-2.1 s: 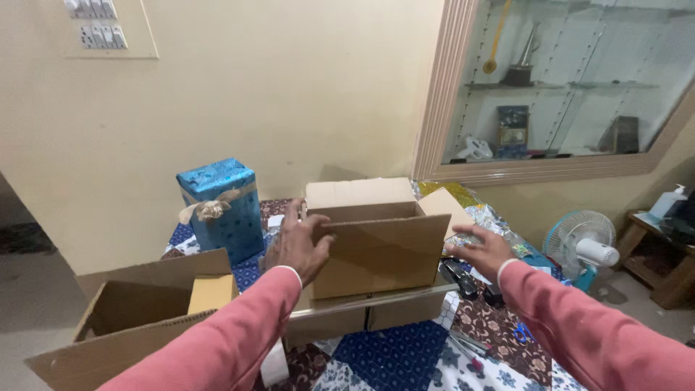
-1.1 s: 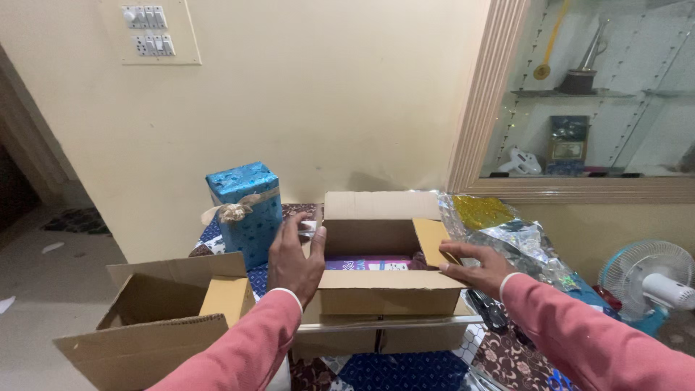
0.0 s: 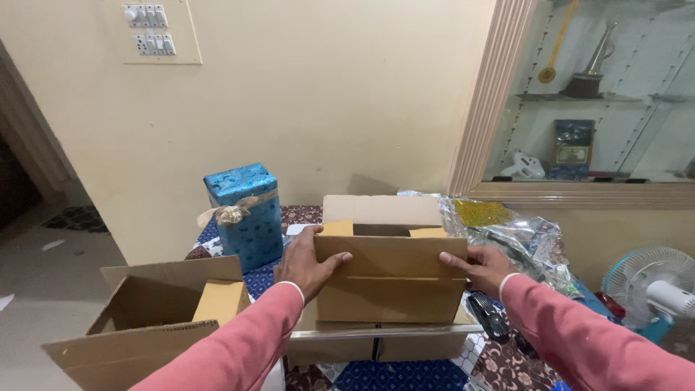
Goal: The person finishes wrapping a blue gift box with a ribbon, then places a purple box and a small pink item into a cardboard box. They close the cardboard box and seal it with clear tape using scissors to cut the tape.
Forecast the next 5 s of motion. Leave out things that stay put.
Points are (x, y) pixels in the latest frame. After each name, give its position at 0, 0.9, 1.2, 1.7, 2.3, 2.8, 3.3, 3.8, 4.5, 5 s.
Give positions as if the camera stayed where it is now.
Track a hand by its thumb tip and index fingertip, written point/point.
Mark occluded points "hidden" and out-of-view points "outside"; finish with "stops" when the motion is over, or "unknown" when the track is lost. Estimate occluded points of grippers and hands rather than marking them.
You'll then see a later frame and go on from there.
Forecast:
cardboard box with gifts inside: (388, 272) (389, 277) (394, 275) (390, 279) (387, 282) (391, 292) (396, 291) (386, 287) stops
left hand: (347, 257)/(317, 229) (349, 279)/(316, 190) (350, 275)/(346, 249) (356, 287)/(341, 249) (357, 297)/(343, 249) (336, 308)/(305, 239) (319, 312)/(327, 310) (292, 327)/(302, 308) (247, 343)/(260, 336) (331, 314)/(335, 305)
right hand: (446, 257)/(444, 259) (443, 271)/(465, 233) (442, 273)/(444, 229) (443, 268)/(441, 247) (442, 269)/(441, 249) (469, 310)/(473, 273) (493, 317)/(481, 293) (478, 319)/(474, 303) (415, 326)/(415, 318) (510, 367)/(510, 352)

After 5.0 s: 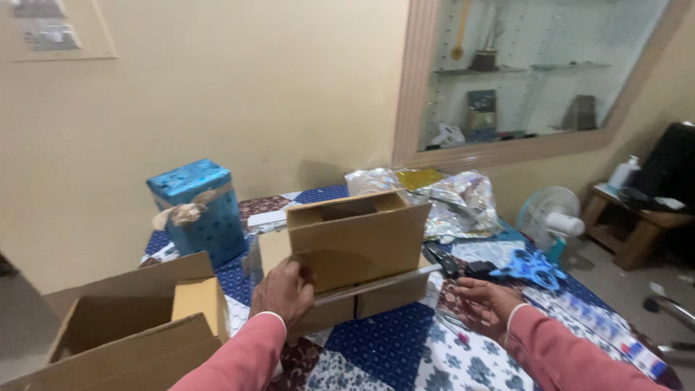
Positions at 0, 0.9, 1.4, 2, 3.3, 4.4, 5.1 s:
cardboard box with gifts inside: (354, 241) (354, 241) (354, 241) (354, 241) (342, 243) (335, 240) (335, 240)
silver stapler: (452, 319) (452, 319) (452, 319) (450, 328) (431, 266) (406, 263) (406, 263)
silver holographic wrapping paper: (440, 202) (440, 202) (440, 202) (440, 202) (440, 202) (431, 192) (424, 196)
left hand: (306, 281)/(308, 272) (429, 276)/(433, 267) (429, 291)/(439, 293) (432, 334)/(438, 325) (385, 253)/(376, 218) (407, 205)/(388, 195) (386, 214)/(369, 209)
right hand: (463, 291)/(461, 281) (583, 302)/(576, 294) (561, 310)/(556, 302) (456, 355)/(469, 341) (435, 273)/(439, 274) (414, 238)/(416, 237) (429, 216)/(427, 217)

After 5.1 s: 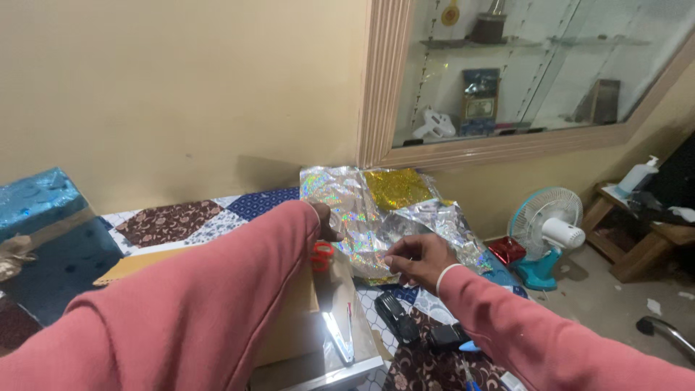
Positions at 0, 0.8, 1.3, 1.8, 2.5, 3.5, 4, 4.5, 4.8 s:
narrow roll of clear tape: hidden (291, 194) (199, 192) (114, 202) (134, 277) (168, 312) (146, 298) (211, 278) (258, 297)
silver holographic wrapping paper: (389, 226) (384, 303) stops
left hand: (341, 239)/(321, 231) (284, 253)/(283, 235) (158, 228)/(133, 193) (18, 247)/(60, 157) outside/(93, 264) (14, 390)/(73, 300) (26, 351)/(124, 318) (88, 307)/(138, 251) (108, 380)/(139, 276)
right hand: (391, 261)/(390, 260) (327, 197)/(333, 193) (243, 207)/(251, 197) (172, 204)/(187, 174) (211, 327)/(218, 250) (263, 330)/(247, 271) (264, 291)/(251, 260) (327, 300)/(306, 259) (318, 317)/(309, 244)

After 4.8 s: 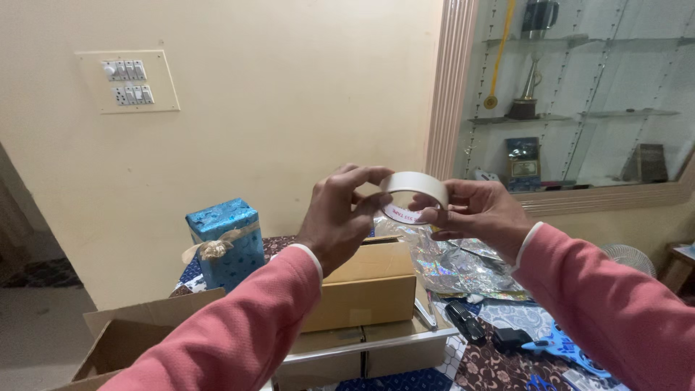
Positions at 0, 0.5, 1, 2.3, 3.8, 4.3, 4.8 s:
narrow roll of clear tape: (413, 198) (414, 205) (419, 222) (391, 234) (347, 226) (352, 225) (349, 220)
left hand: (386, 199)/(390, 177) (399, 203)/(397, 200) (409, 213)/(412, 217) (389, 254)/(400, 228) (350, 244)/(351, 218) (355, 240)/(356, 214) (353, 241)/(357, 212)
right hand: (431, 214)/(421, 196) (427, 226)/(418, 199) (432, 218)/(418, 202) (409, 239)/(404, 243) (367, 218)/(357, 231) (377, 224)/(364, 228) (368, 223)/(363, 226)

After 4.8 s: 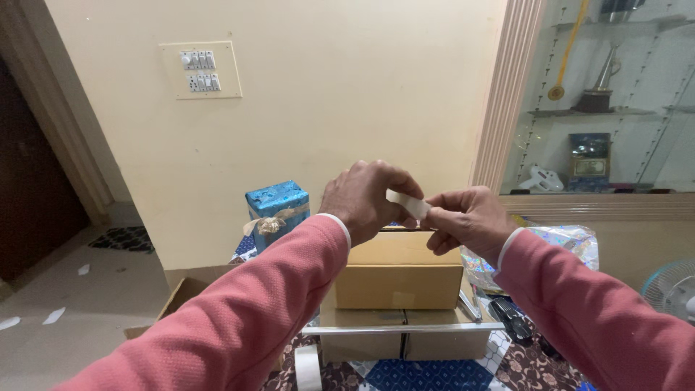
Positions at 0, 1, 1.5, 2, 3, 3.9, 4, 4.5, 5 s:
narrow roll of clear tape: (408, 205) (415, 207) (401, 182) (403, 173) (398, 186) (395, 220) (396, 220) (397, 214) (394, 228)
left hand: (413, 224)/(419, 197) (415, 222)/(420, 198) (407, 199)/(404, 176) (407, 183)/(407, 167) (404, 206)/(395, 179) (418, 217)/(392, 215) (419, 214)/(395, 212) (417, 214)/(396, 210) (407, 240)/(389, 236)
right hand: (427, 210)/(419, 213) (438, 203)/(424, 207) (422, 193)/(428, 185) (419, 178)/(426, 175) (441, 178)/(434, 192) (438, 222)/(421, 203) (436, 215)/(420, 206) (429, 219)/(419, 205) (417, 245)/(411, 235)

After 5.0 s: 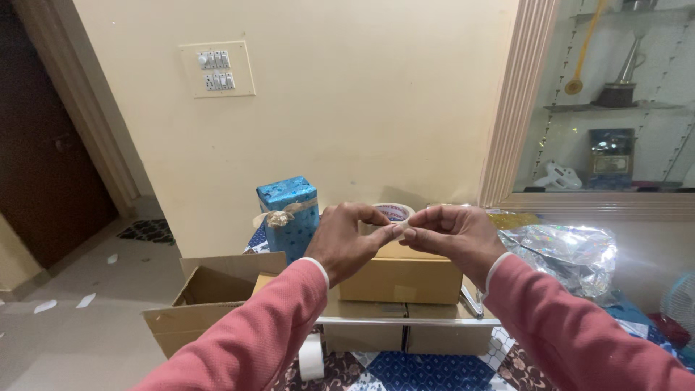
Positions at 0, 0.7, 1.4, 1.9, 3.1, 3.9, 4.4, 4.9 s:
narrow roll of clear tape: (390, 218) (375, 227) (383, 274) (392, 280) (418, 277) (436, 261) (421, 261) (405, 255)
orange-handled scissors: hidden hidden hidden hidden hidden (471, 253) (466, 265) (484, 234)
left hand: (401, 229)/(386, 226) (381, 234)/(368, 232) (401, 257)/(389, 256) (408, 252)/(411, 256) (429, 242)/(429, 243) (445, 228)/(446, 230) (434, 226)/(434, 227) (416, 221)/(418, 222)
right hand: (412, 235)/(407, 226) (430, 231)/(427, 219) (416, 251)/(412, 245) (463, 233)/(434, 240) (485, 271)/(480, 264) (464, 260)/(466, 254) (462, 271)/(465, 260) (482, 225)/(488, 230)

